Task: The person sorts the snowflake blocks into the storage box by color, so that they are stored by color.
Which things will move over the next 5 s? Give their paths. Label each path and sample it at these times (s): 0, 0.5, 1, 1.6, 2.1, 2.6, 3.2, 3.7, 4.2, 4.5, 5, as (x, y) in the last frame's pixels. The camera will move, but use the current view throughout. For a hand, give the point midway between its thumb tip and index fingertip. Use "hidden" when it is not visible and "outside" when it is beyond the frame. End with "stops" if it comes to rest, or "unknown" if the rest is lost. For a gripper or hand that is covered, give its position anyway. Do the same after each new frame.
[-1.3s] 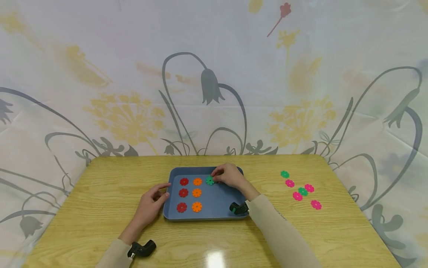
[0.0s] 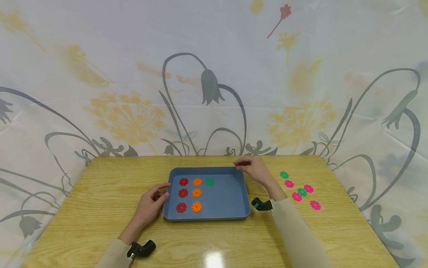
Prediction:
green snowflake block: (284, 175) (284, 175) (284, 175) (280, 174) (277, 173) (278, 174) (279, 175) (277, 173) (272, 168) (264, 166) (246, 168)
right hand: (237, 165) (267, 164) (283, 170) (277, 172) (275, 173) (275, 174) (277, 174) (277, 171) (271, 168) (264, 166) (246, 167)

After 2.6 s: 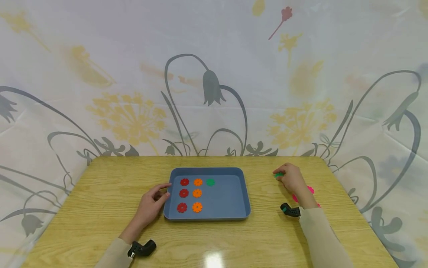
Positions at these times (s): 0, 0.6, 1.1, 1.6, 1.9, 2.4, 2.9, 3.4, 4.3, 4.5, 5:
green snowflake block: (279, 175) (280, 175) (278, 174) (272, 169) (265, 167) (247, 168) (229, 175) (214, 181) (211, 189) stops
right hand: (276, 175) (278, 175) (278, 172) (272, 169) (264, 167) (247, 168) (230, 173) (218, 178) (214, 185) stops

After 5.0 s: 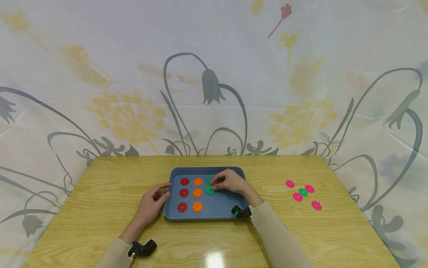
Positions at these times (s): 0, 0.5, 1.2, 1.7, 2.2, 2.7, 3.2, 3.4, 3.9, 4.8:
right hand: (214, 187) (214, 187) (213, 184) (229, 175) (267, 175) (297, 184) (301, 191) (301, 191) (302, 191) (306, 190)

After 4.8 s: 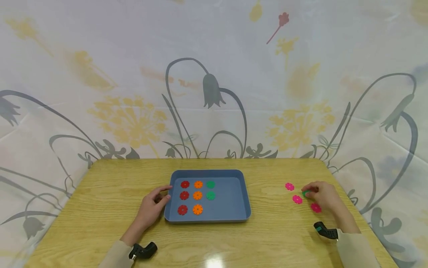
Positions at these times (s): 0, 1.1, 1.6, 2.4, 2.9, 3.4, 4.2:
green snowflake block: (306, 194) (273, 181) (251, 186) (227, 194) (215, 196) (211, 201) (213, 205)
right hand: (305, 192) (273, 180) (251, 184) (229, 189) (217, 192) (215, 197) (215, 200)

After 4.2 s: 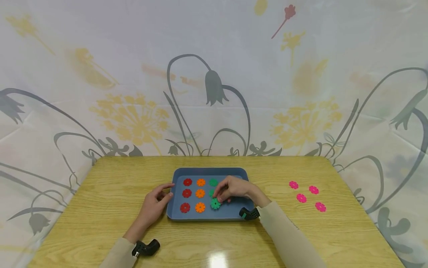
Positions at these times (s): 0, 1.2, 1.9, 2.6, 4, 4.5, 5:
right hand: (218, 198) (222, 192) (271, 179) (322, 184) (314, 188) (316, 188) (318, 184)

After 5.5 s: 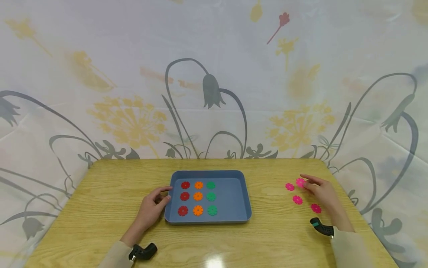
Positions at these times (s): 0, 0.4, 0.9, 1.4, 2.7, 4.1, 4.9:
pink snowflake block: (301, 182) (288, 177) (273, 170) (254, 168) (223, 178) (221, 182) (221, 182)
right hand: (303, 178) (290, 174) (275, 167) (257, 165) (225, 176) (225, 173) (268, 171)

